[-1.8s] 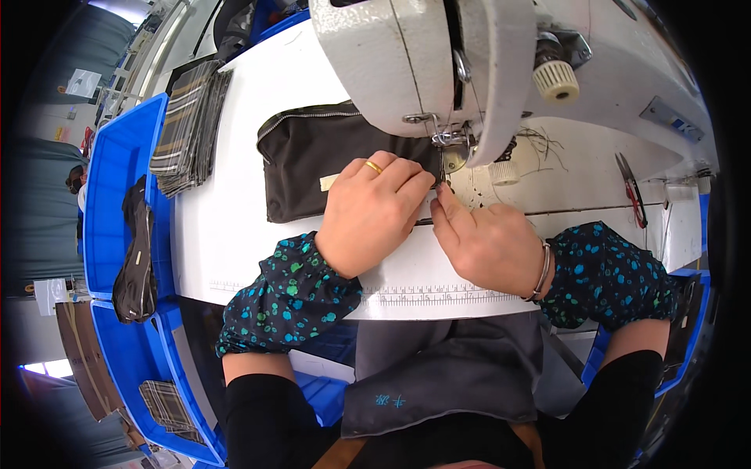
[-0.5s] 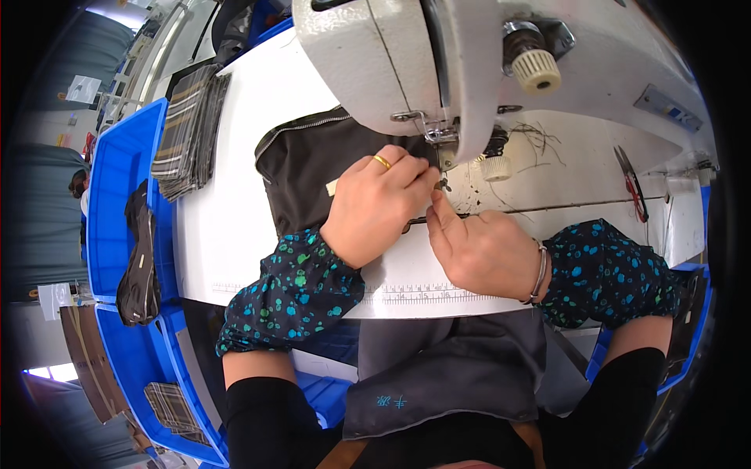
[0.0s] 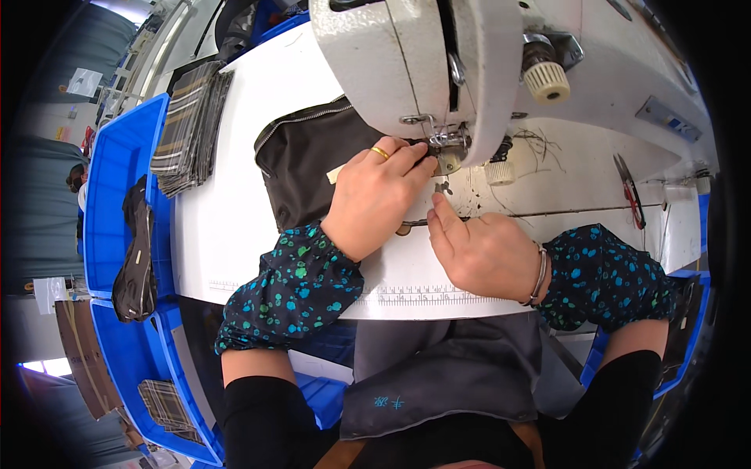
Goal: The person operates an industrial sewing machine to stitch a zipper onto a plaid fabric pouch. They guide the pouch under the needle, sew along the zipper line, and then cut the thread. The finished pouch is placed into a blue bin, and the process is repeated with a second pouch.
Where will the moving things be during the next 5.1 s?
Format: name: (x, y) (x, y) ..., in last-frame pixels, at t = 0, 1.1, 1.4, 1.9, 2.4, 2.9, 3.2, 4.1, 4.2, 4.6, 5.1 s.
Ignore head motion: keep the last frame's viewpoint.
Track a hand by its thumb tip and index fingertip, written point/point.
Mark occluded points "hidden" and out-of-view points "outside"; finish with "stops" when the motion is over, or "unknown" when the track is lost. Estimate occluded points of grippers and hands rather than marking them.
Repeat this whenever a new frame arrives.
dark zippered pouch with plaid backing: (334, 162) (376, 235) (379, 233) (377, 230) (380, 242) (383, 247) (386, 231) (381, 227) stops
left hand: (412, 187)/(428, 159) (393, 196)/(401, 161) (411, 187)/(410, 167) (401, 174)/(402, 163) (424, 205)/(431, 188) (432, 211)/(436, 185) (435, 191)/(430, 164) (403, 246)/(438, 213) (409, 256)/(436, 224) (406, 276)/(431, 237) (407, 270)/(429, 248)
right hand: (452, 243)/(443, 214) (436, 251)/(429, 229) (438, 281)/(429, 240) (442, 268)/(429, 237) (447, 257)/(437, 232) (455, 264)/(450, 237) (455, 241)/(449, 213) (453, 284)/(460, 269) (454, 295)/(464, 280) stops

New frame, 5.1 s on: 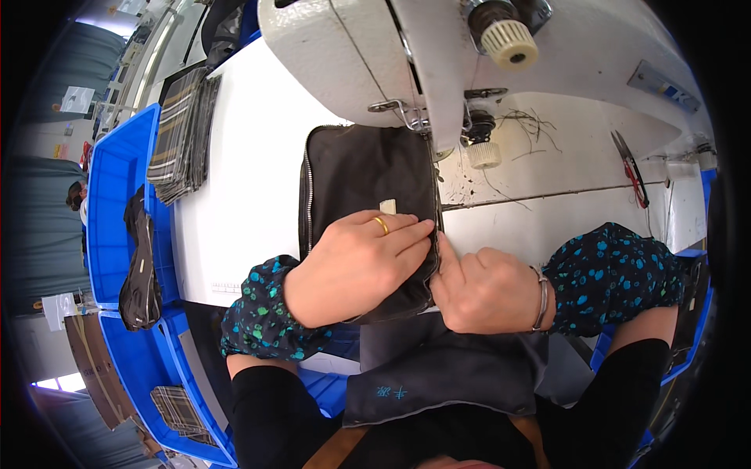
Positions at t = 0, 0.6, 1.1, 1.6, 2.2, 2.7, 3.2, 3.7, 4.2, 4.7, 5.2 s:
dark zippered pouch with plaid backing: (372, 216) (373, 214) (364, 173) (363, 155) (363, 160) (362, 162) (365, 162) (362, 149) (351, 128) (349, 132) (338, 122)
left hand: (401, 262)/(423, 239) (405, 265)/(425, 240) (400, 194)/(413, 180) (411, 230)/(413, 173) (387, 235)/(398, 215) (388, 242)/(402, 222) (399, 247)/(410, 221) (400, 223)/(418, 207) (394, 195)/(421, 165) (406, 190)/(413, 172) (405, 167)/(407, 156)
right hand: (455, 282)/(462, 264) (458, 292)/(466, 273) (447, 229)/(451, 213) (436, 233)/(422, 220) (436, 236)/(442, 234) (439, 240)/(443, 234) (443, 258)/(451, 253) (446, 226)/(454, 226) (451, 189)/(446, 179) (456, 195)/(444, 185) (460, 180)/(456, 176)

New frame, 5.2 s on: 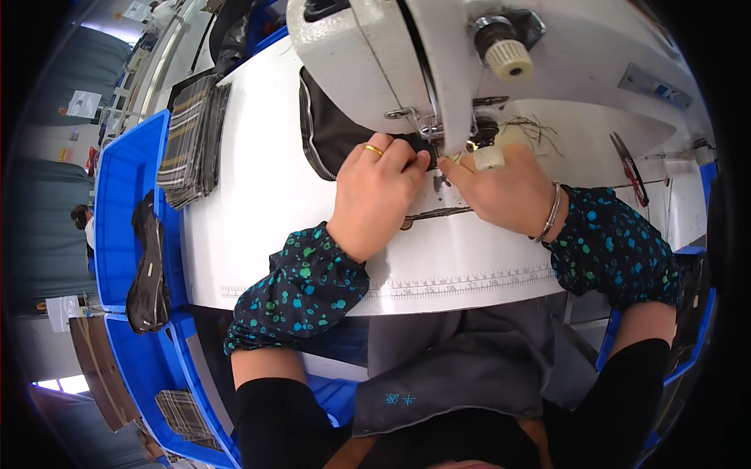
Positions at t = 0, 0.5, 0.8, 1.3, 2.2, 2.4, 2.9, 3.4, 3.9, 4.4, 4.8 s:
dark zippered pouch with plaid backing: (350, 129) (349, 124) (344, 122) (331, 154) (360, 248) (451, 289) (681, 305) (685, 293) hidden hidden hidden
plaid fabric panel: (185, 137) (185, 137) (185, 137) (185, 137) (185, 137) (185, 137) (185, 137) (185, 137) (185, 137) (193, 133) (199, 125)
left hand: (414, 172)/(416, 161) (407, 163)/(417, 145) (402, 158)/(416, 140) (410, 176)/(413, 147) (440, 272)/(452, 246) (491, 305)/(502, 291) (394, 239)/(389, 232) (426, 249)/(423, 246) (226, 132)/(228, 132) (198, 142)/(193, 147) (207, 139)/(201, 146)

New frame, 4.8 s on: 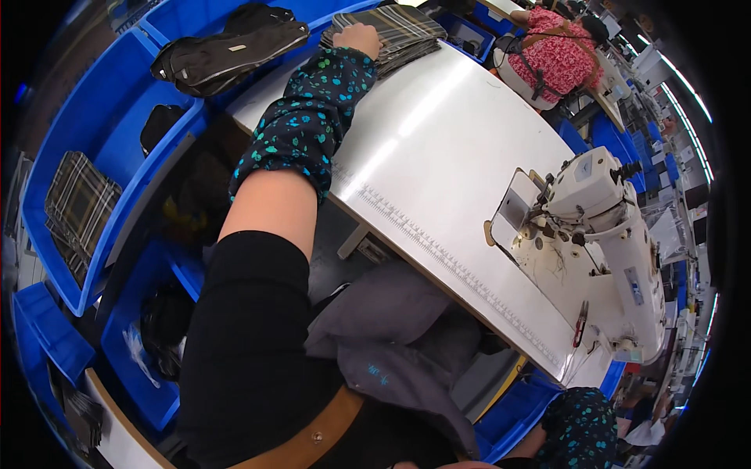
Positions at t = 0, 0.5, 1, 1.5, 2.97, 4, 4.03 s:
plaid fabric panel: (387, 30) (386, 29) (415, 138) (434, 198) (439, 203) stops
dark zippered fabric piece with label: (232, 54) (232, 54) (232, 54) (226, 54) (370, 352) (434, 185) (437, 188)
left hand: (379, 44)/(367, 40) (371, 41)/(362, 34) (443, 172)/(429, 179) (301, 56)/(287, 39) (396, 355)/(391, 361) (351, 159)/(375, 138) (375, 164)/(397, 143)
right hand: (540, 342)/(546, 328) (543, 340)/(549, 330) (453, 322)/(464, 296) (462, 263)/(473, 244) (397, 374)/(402, 362) (478, 271)/(480, 259) (475, 269)/(476, 257)

